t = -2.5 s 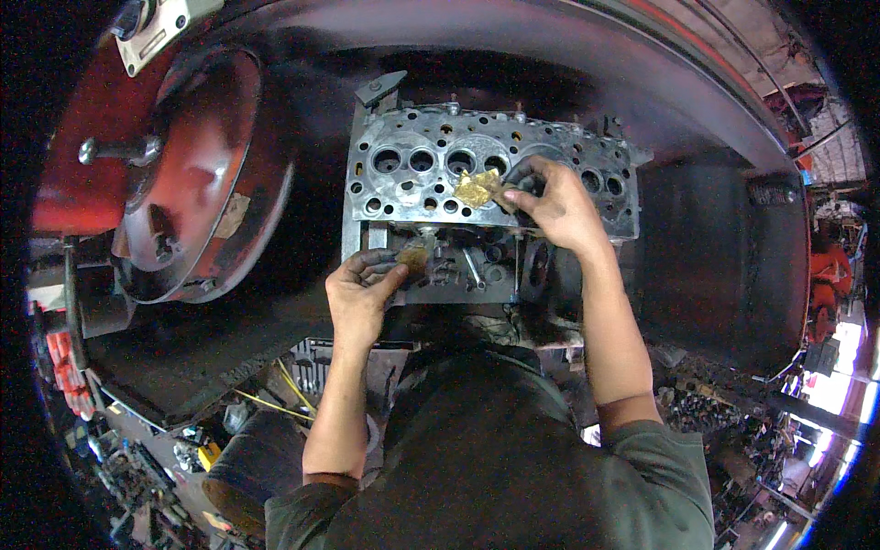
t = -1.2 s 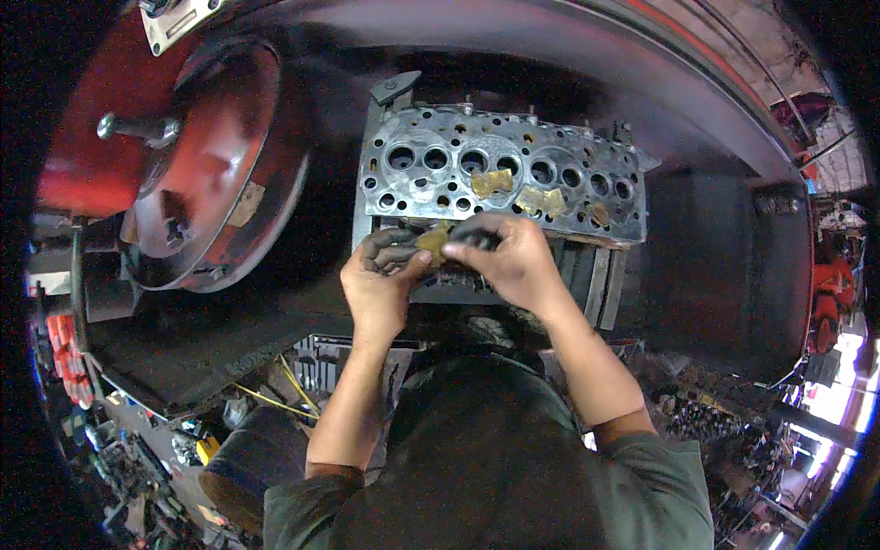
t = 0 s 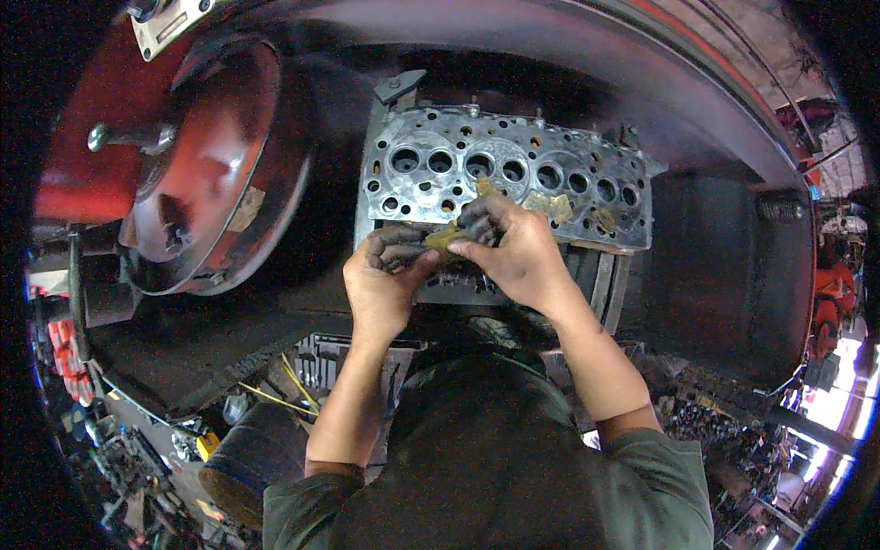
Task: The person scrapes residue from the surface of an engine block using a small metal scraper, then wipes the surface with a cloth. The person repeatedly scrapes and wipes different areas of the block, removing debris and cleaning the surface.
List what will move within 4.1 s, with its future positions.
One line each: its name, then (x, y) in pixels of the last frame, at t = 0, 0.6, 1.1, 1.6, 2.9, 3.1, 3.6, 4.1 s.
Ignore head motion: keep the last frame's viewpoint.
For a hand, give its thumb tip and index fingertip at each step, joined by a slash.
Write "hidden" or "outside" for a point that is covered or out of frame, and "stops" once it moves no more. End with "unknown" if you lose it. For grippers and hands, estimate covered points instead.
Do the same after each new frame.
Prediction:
bunch of thin brass shims: (441, 242) (428, 240) (438, 228) (443, 228) (448, 237) (448, 237) (458, 231) (443, 236)
rectangular brass shim: (487, 188) (485, 187) (468, 224) hidden hidden hidden hidden hidden
left hand: (433, 254)/(414, 235) (415, 248)/(396, 233) (431, 238)/(408, 221) (434, 240)/(409, 225) (434, 246)/(410, 229) (433, 246)/(407, 228) (444, 243)/(414, 225) (428, 247)/(401, 231)
right hand: (465, 235)/(476, 217) (491, 197)/(498, 177) (476, 227)/(477, 192) (459, 231)/(471, 223) (541, 206)/(557, 187) (542, 199)/(557, 182) (466, 248)/(489, 222) (496, 235)/(513, 215)

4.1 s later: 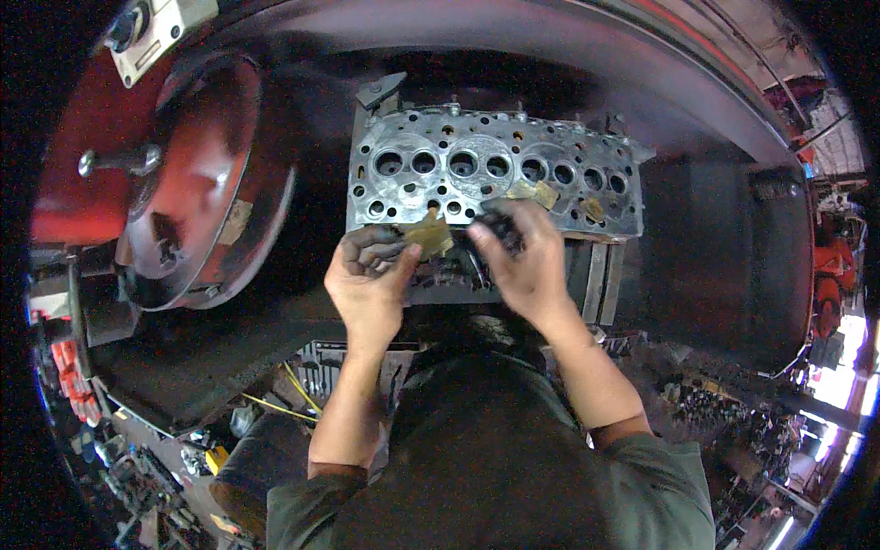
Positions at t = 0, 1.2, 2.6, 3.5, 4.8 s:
bunch of thin brass shims: (429, 236) (427, 240) (430, 249) (463, 244) (571, 249)
pale crumpled brass shim: (533, 194) (523, 195) (543, 198) (609, 207) hidden
left hand: (415, 248)/(388, 233) (414, 250)/(390, 235) (414, 257)/(389, 245) (454, 251)/(429, 228) (579, 245)/(544, 205)
right hand: (482, 231)/(499, 211) (524, 203)/(535, 189) (543, 204)/(553, 191) (592, 212)/(600, 201) (670, 210)/(668, 209)

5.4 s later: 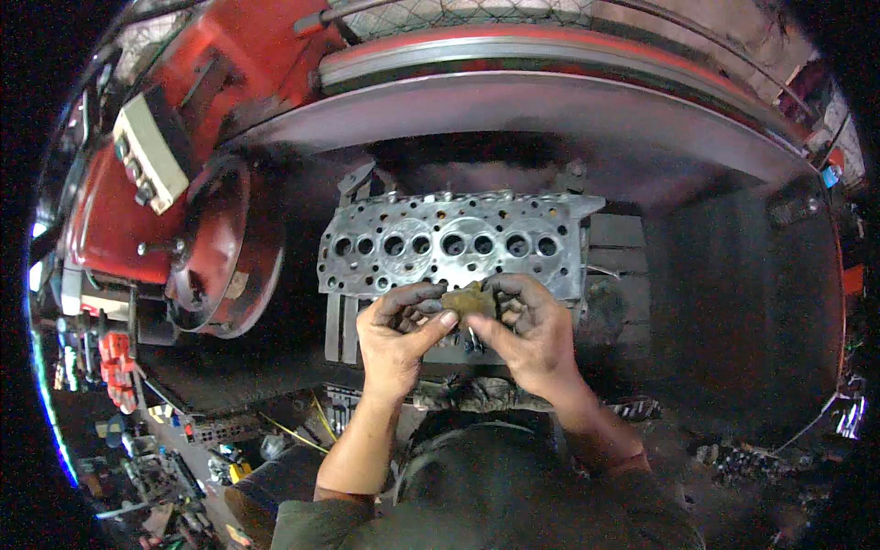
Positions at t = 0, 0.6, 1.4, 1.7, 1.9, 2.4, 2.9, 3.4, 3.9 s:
bunch of thin brass shims: (466, 301) (328, 298) (323, 292) (323, 290) (325, 291) (333, 297) (324, 293) (335, 301) (336, 301)
left hand: (452, 316)/(433, 289) (330, 315)/(324, 294) (318, 303)/(312, 286) (323, 308)/(315, 289) (325, 309)/(318, 292) (322, 308)/(315, 292) (317, 305)/(313, 293) stops
right hand: (473, 319)/(483, 285) (339, 316)/(327, 282) (336, 308)/(340, 287) (333, 306)/(326, 278) (334, 308)/(327, 285) (348, 311)/(357, 300) (339, 310)/(345, 298) (343, 311)/(348, 287) (347, 317)/(346, 297)

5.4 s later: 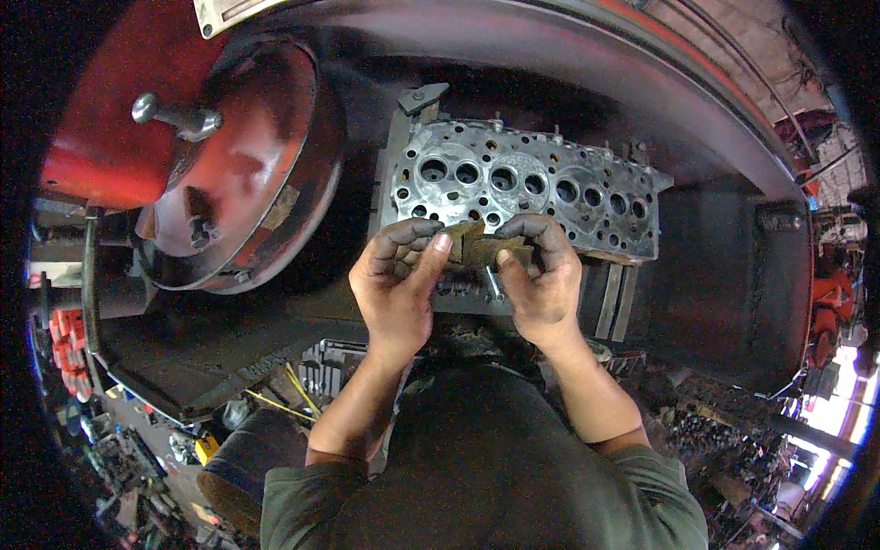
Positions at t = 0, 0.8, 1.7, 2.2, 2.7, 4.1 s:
bunch of thin brass shims: (476, 247) (477, 221) (493, 232) (488, 231) (495, 238) (460, 220)
left hand: (444, 243)/(430, 226) (456, 228)/(438, 212) (473, 241)/(448, 221) (467, 242)/(438, 219) (481, 252)/(453, 226) (443, 240)/(413, 227)
right hand: (502, 254)/(506, 229) (496, 234)/(505, 215) (513, 245)/(526, 228) (526, 239)/(534, 227) (511, 244)/(520, 229) (475, 232)/(467, 222)

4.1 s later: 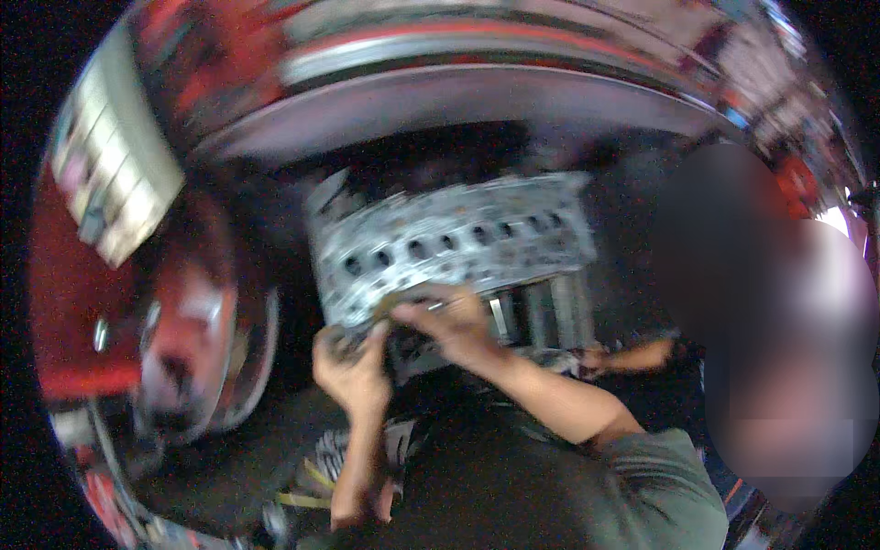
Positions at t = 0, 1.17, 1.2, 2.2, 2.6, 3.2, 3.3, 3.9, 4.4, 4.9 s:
bunch of thin brass shims: (386, 307) (374, 292) (376, 291) (311, 208) hidden hidden hidden hidden hidden hidden
left hand: (380, 329)/(351, 325) (367, 303)/(345, 300) (369, 304)/(346, 302) (307, 210)/(300, 205) (321, 238)/(322, 224) (336, 249)/(323, 240) (336, 252)/(326, 242) (326, 251)/(323, 238) (337, 267)/(319, 252) (328, 264)/(307, 248)
right hand: (400, 316)/(394, 307) (388, 304)/(391, 289) (389, 303)/(391, 287) (373, 185)/(382, 160) (391, 194)/(408, 195) (402, 199)/(414, 198) (400, 197)/(414, 197) (393, 192)/(409, 186) (567, 199)/(575, 187) (570, 207)/(570, 189)

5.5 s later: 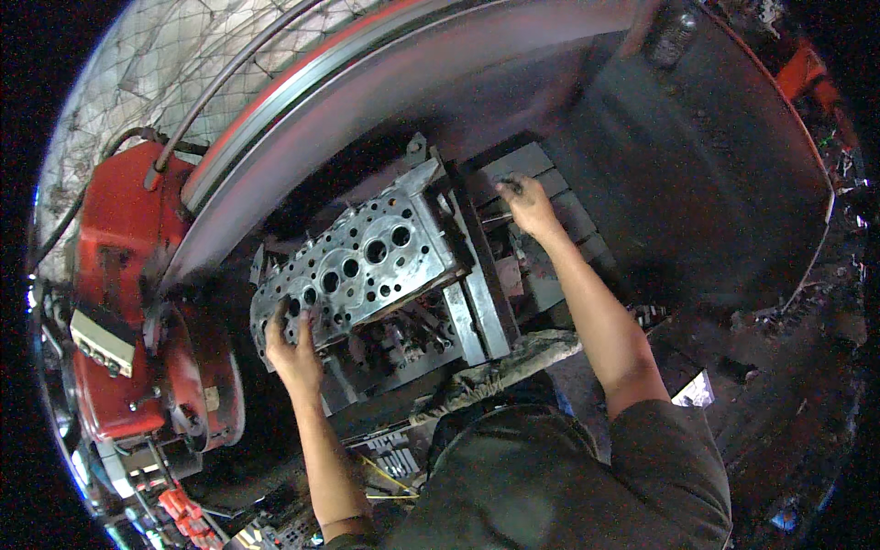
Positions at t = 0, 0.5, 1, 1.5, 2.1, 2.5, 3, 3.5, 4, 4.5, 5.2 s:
left hand: (302, 313)/(284, 301) (425, 324)/(414, 307) (375, 360)/(363, 355) (427, 164)/(402, 164) (424, 172)/(399, 168) (426, 175)/(399, 167) (286, 212)/(278, 216) (306, 361)/(270, 368) (315, 355)/(271, 367) stops
right hand: (497, 184)/(501, 180) (455, 171)/(459, 166) (430, 151)/(436, 146) (454, 196)/(454, 192) (503, 233)/(506, 234) (527, 251)/(527, 246) (481, 205)/(483, 202) (448, 201)/(455, 190) (456, 204)/(457, 190) (455, 201)/(456, 190) (451, 167)/(430, 140)

